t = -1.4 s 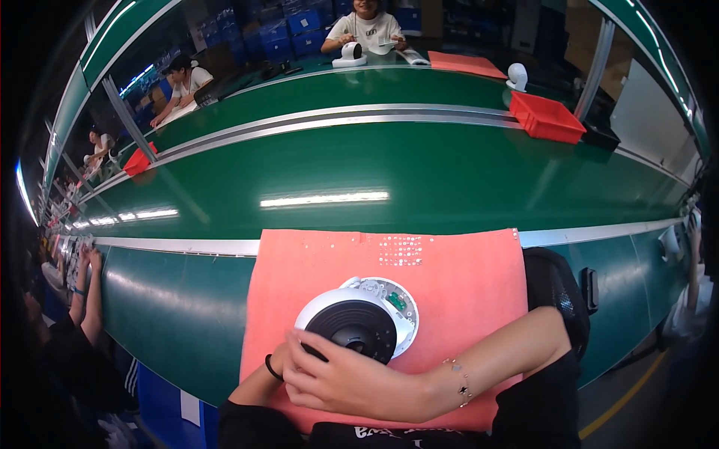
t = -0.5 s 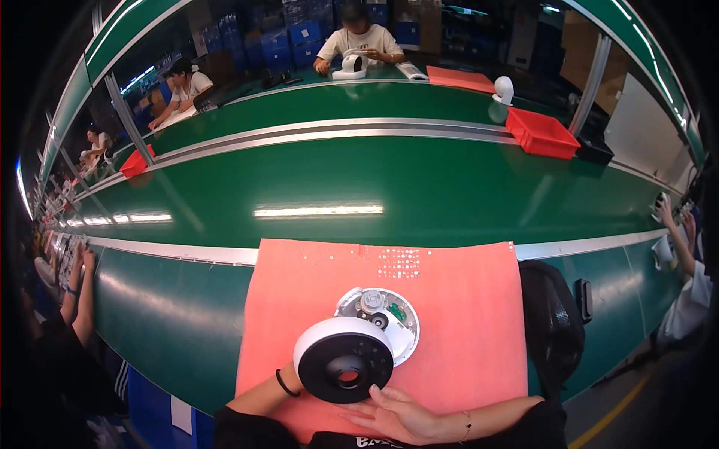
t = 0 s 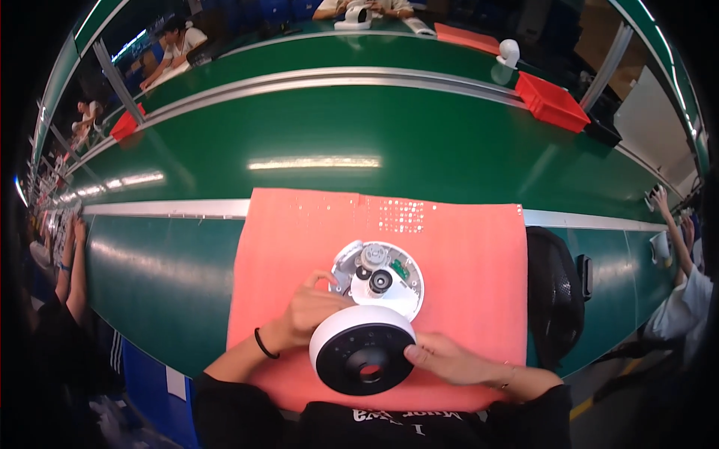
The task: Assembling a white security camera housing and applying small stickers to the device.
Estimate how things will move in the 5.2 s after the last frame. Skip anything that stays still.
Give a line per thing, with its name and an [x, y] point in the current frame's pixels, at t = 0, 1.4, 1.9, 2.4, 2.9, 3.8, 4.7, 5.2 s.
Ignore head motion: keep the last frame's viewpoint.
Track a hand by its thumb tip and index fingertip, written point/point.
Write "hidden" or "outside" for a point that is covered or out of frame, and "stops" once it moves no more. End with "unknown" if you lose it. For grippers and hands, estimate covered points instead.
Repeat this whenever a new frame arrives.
white camera front cover with black face: [363, 351] [387, 286] [389, 296] [377, 291] [340, 276] [361, 290] [378, 269] [362, 200]
white camera body with curved stand: [379, 280] [379, 280] [379, 280] [379, 280] [379, 280] hidden [355, 229] [366, 153]
left hand: [351, 326]/[355, 312] [363, 309]/[339, 300] [366, 318]/[330, 307] [355, 306]/[319, 298] [315, 280]/[278, 297] [343, 307]/[308, 308] [359, 300]/[330, 222] [329, 230]/[330, 177]
right hand: [405, 346]/[381, 340] [355, 259]/[357, 230] [385, 240]/[399, 218] [384, 240]/[411, 259] [348, 233]/[374, 244] [367, 312]/[355, 285] [373, 274]/[377, 206] [395, 234]/[430, 142]

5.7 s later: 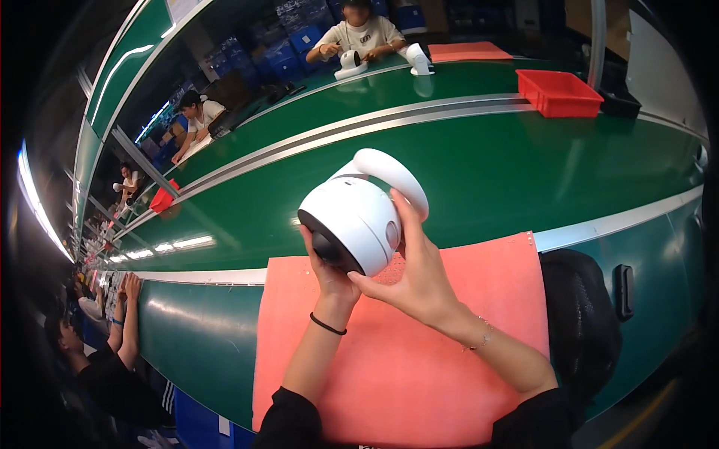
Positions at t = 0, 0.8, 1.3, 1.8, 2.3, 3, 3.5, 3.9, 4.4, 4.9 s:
white camera front cover with black face: [335, 238] [336, 241] [339, 247] [413, 176] [456, 169] [448, 174] [463, 167] [526, 158] stops
white camera body with curved stand: [359, 211] [352, 210] [354, 216] [412, 195] [458, 187] [455, 187] [465, 183] [523, 170] stops
left hand: [295, 227]/[333, 204] [289, 233]/[325, 203] [289, 243]/[316, 211] [417, 257]/[396, 219] [459, 315]/[460, 269] [461, 316]/[459, 270] [464, 316]/[460, 269] [465, 312]/[448, 264] [465, 312]/[446, 265] [464, 312]/[444, 259]
right hand: [356, 279]/[398, 190] [349, 283]/[390, 200] [363, 273]/[382, 199] [460, 175]/[446, 187] [491, 173]/[512, 180] [486, 192]/[491, 172] [503, 188]/[506, 167] [420, 247]/[414, 245] stops

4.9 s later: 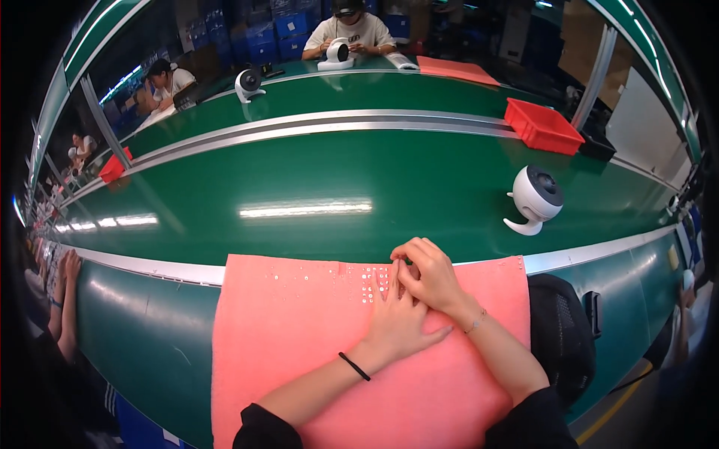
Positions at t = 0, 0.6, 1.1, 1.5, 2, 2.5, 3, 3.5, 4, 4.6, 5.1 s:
left hand: [446, 331]/[428, 276] [442, 329]/[428, 282] [445, 328]/[427, 277] [445, 331]/[429, 284] [445, 330]/[433, 282] [447, 330]/[434, 282] [444, 330]/[433, 282] [445, 330]/[434, 282] [451, 328]/[436, 278] [462, 317]/[442, 271] [472, 314]/[454, 268]
right hand: [403, 264]/[400, 259] [396, 270]/[400, 258] [398, 267]/[395, 255] [407, 267]/[397, 267] [409, 265]/[405, 269] [411, 262]/[406, 266] [408, 264]/[412, 269] [409, 262]/[413, 269] [417, 263]/[420, 265] [426, 244]/[434, 243] [434, 241]/[439, 240]

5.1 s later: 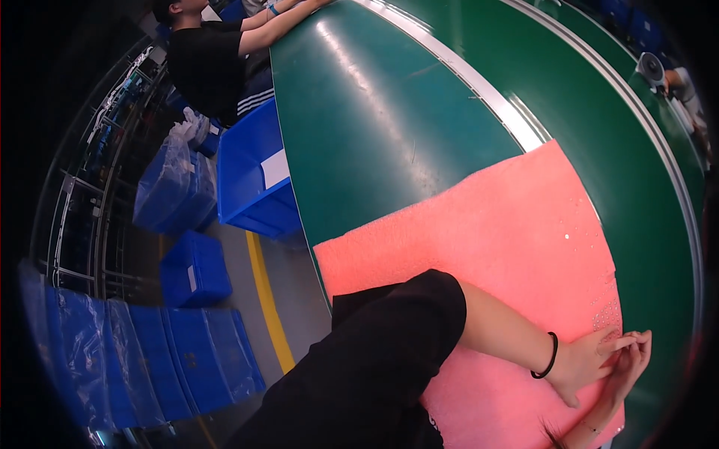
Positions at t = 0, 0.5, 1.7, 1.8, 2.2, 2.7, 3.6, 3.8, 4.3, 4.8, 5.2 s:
left hand: [573, 406]/[609, 368] [577, 405]/[608, 368] [571, 404]/[604, 361] [570, 402]/[601, 358] [564, 399]/[603, 351] [567, 401]/[605, 356] stops
right hand: [634, 341]/[634, 344] [633, 338]/[635, 339] [629, 332]/[624, 330] [625, 329]/[622, 328] [618, 325]/[616, 323] [620, 330]/[617, 326] stops

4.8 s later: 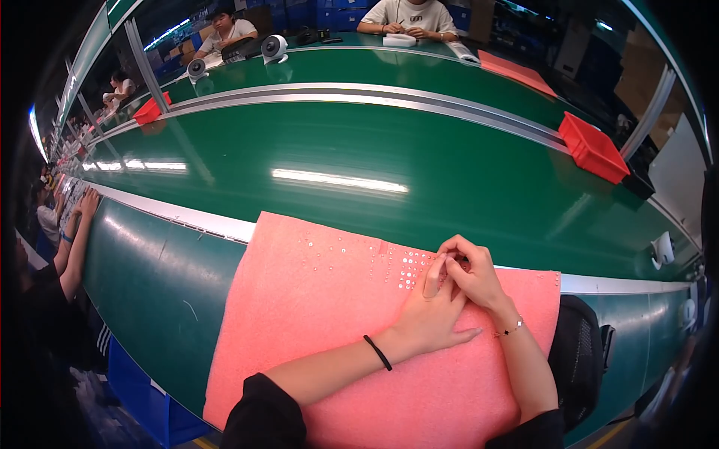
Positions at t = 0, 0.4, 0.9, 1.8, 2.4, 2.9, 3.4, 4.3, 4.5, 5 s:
left hand: [476, 330]/[463, 275] [476, 329]/[465, 274] [478, 329]/[464, 277] [478, 329]/[465, 277] [478, 330]/[464, 277] [310, 219]/[306, 214] [302, 241]/[296, 234] [426, 248]/[422, 243] [429, 248]/[427, 247] [430, 250]/[428, 249]

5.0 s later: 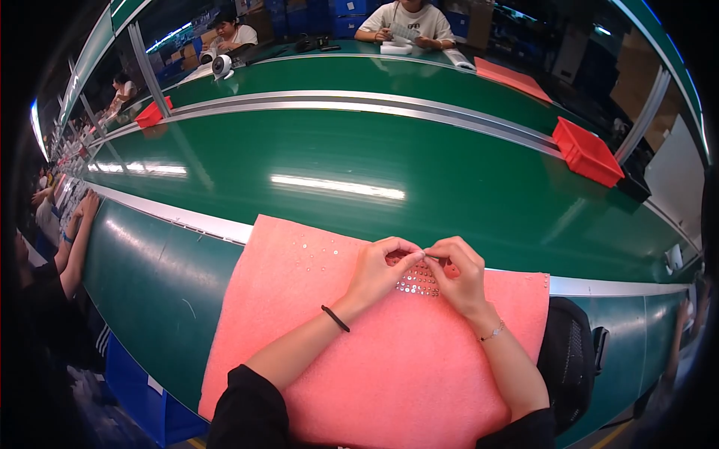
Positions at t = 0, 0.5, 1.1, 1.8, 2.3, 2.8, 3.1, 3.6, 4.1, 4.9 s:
left hand: [418, 254]/[417, 252] [417, 255]/[415, 251] [420, 256]/[418, 253] [418, 257]/[415, 255] [421, 260]/[417, 257] [416, 259]/[417, 258] [414, 260]/[417, 257] [416, 258]/[406, 252] [411, 259]/[403, 261] [411, 267]/[404, 267]
right hand: [426, 259]/[430, 253] [426, 259]/[431, 253] [430, 258]/[433, 253] [430, 258]/[432, 253] [433, 259]/[434, 254] [481, 239]/[477, 213] [434, 263]/[426, 260] [429, 258]/[426, 251] [428, 259]/[429, 253] [426, 268]/[436, 269]

